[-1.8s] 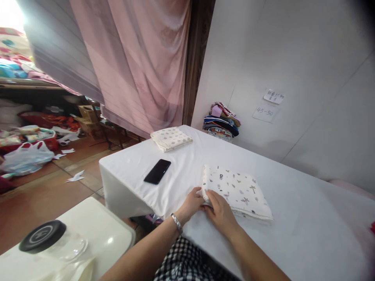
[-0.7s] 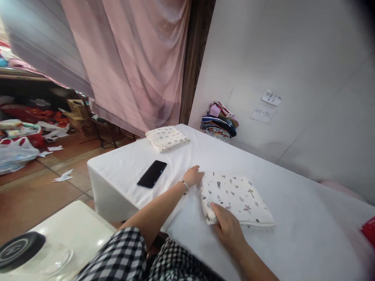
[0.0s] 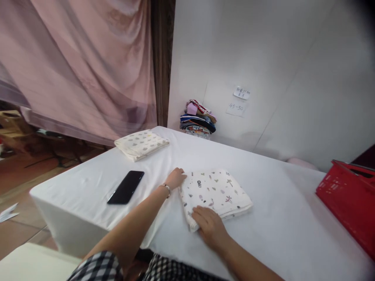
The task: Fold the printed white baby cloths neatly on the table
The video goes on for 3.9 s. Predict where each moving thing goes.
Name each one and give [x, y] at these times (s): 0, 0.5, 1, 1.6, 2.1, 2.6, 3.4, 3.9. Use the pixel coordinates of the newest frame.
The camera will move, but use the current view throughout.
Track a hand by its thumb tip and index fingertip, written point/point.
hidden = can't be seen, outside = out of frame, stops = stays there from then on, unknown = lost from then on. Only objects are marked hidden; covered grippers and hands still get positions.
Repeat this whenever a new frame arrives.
white baby cloth with small colorful prints: [214, 196] [213, 198] [209, 200] [213, 197] [212, 198] [210, 183] [210, 181] [209, 180]
left hand: [185, 175]/[184, 174] [203, 185]/[200, 176] unknown
right hand: [199, 222]/[190, 216] [207, 209]/[202, 194] [213, 176]/[215, 169] [229, 178]/[231, 172] [231, 184]/[234, 186] [229, 178]/[235, 177] [239, 188]/[242, 184] [245, 195]/[244, 185]

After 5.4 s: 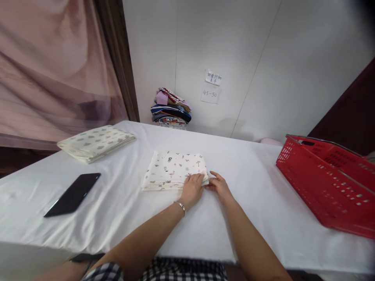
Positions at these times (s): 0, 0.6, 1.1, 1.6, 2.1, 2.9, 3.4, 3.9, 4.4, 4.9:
left hand: [202, 186]/[206, 176] [199, 179]/[201, 173] [203, 182]/[203, 176] [203, 184]/[206, 179] [177, 179]/[174, 177] [167, 171]/[162, 164] [169, 173]/[163, 165] [168, 161]/[162, 155] stops
right hand: [210, 180]/[210, 172] [209, 179]/[210, 173] [210, 178]/[210, 171] [208, 177]/[211, 171] [208, 180]/[211, 172] [199, 175]/[201, 164] [188, 177]/[190, 168] [188, 162]/[193, 156] stops

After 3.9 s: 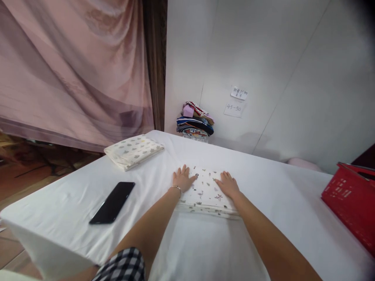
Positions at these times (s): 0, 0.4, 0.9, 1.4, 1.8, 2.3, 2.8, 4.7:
white baby cloth with small colorful prints: [207, 191] [207, 192] [208, 193] [210, 193] [211, 192] [212, 196] [213, 197] [211, 203]
left hand: [196, 176]/[190, 168] [195, 176]/[189, 169] [195, 176]/[189, 168] [183, 191]/[177, 181] [181, 195]/[173, 187] [183, 200]/[177, 192] [185, 202]/[178, 192] unknown
right hand: [216, 179]/[220, 172] [217, 180]/[221, 174] [218, 180]/[221, 174] [238, 204]/[241, 197] [237, 197]/[240, 195] [240, 202]/[243, 196] [240, 203]/[241, 195] [229, 181]/[239, 180]

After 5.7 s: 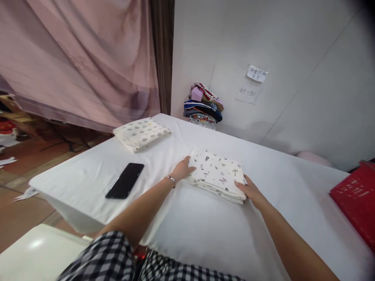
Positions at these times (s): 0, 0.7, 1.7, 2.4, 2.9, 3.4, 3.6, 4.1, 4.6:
left hand: [195, 168]/[190, 158] [204, 181]/[204, 180] [203, 183]/[204, 183] [195, 179]/[195, 180] [194, 180]/[193, 181] [193, 181]/[194, 181] [192, 180]/[193, 180] [199, 171]/[196, 172] [202, 169]/[198, 161]
right hand: [235, 180]/[243, 174] [222, 187]/[218, 187] [222, 190]/[217, 190] [220, 189]/[216, 189] [220, 191]/[216, 189] [222, 193]/[217, 192] [231, 198]/[226, 193] [234, 186]/[230, 179] [226, 175]/[232, 169]

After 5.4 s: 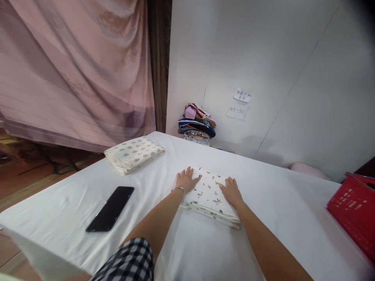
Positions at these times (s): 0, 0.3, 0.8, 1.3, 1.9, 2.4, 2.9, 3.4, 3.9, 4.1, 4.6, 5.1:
white baby cloth with small colorful prints: [210, 195] [208, 194] [210, 195] [210, 195] [209, 195] [207, 191] [207, 192] [208, 192] [206, 190] [206, 188] [208, 190] [207, 191]
left hand: [199, 178]/[194, 170] [189, 184]/[184, 174] [179, 206]/[185, 199] [179, 203]/[186, 200] [179, 204]/[187, 198] [208, 214]/[211, 195] [202, 208]/[213, 198] [219, 219]/[225, 212] [229, 214]/[233, 209] [229, 215]/[229, 213] stops
right hand: [221, 185]/[224, 180] [230, 198]/[234, 190] [239, 227]/[232, 215] [243, 228]/[230, 218] [243, 224]/[231, 212] [244, 213]/[233, 201] [244, 219]/[232, 210] [245, 210]/[232, 199] [243, 208]/[231, 199] [242, 210]/[231, 202] [241, 225]/[241, 202] [238, 214]/[237, 196]

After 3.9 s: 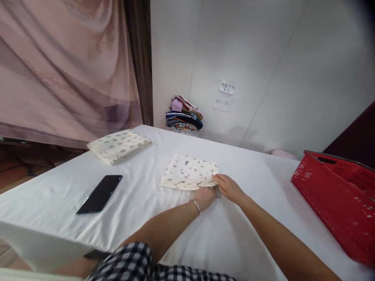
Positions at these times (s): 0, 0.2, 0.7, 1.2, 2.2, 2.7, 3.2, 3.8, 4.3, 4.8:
white baby cloth with small colorful prints: [190, 173] [190, 170] [192, 172] [192, 173] [194, 169] [225, 179] [201, 188] [202, 192] stops
left hand: [211, 190]/[214, 186] [210, 191]/[211, 190] [208, 192]/[209, 192] [209, 190]/[210, 190] [177, 186]/[184, 172] [204, 179]/[206, 164] [182, 174]/[183, 170] [187, 171]/[185, 172] [189, 170]/[187, 169] [189, 168]/[187, 168]
right hand: [220, 183]/[211, 176] [219, 184]/[210, 179] [220, 196]/[218, 178] [217, 189]/[216, 174] [220, 173]/[218, 167] [243, 142]/[242, 132] [210, 155]/[209, 152] [208, 160]/[207, 157] [208, 159]/[207, 157] [209, 156]/[208, 157]

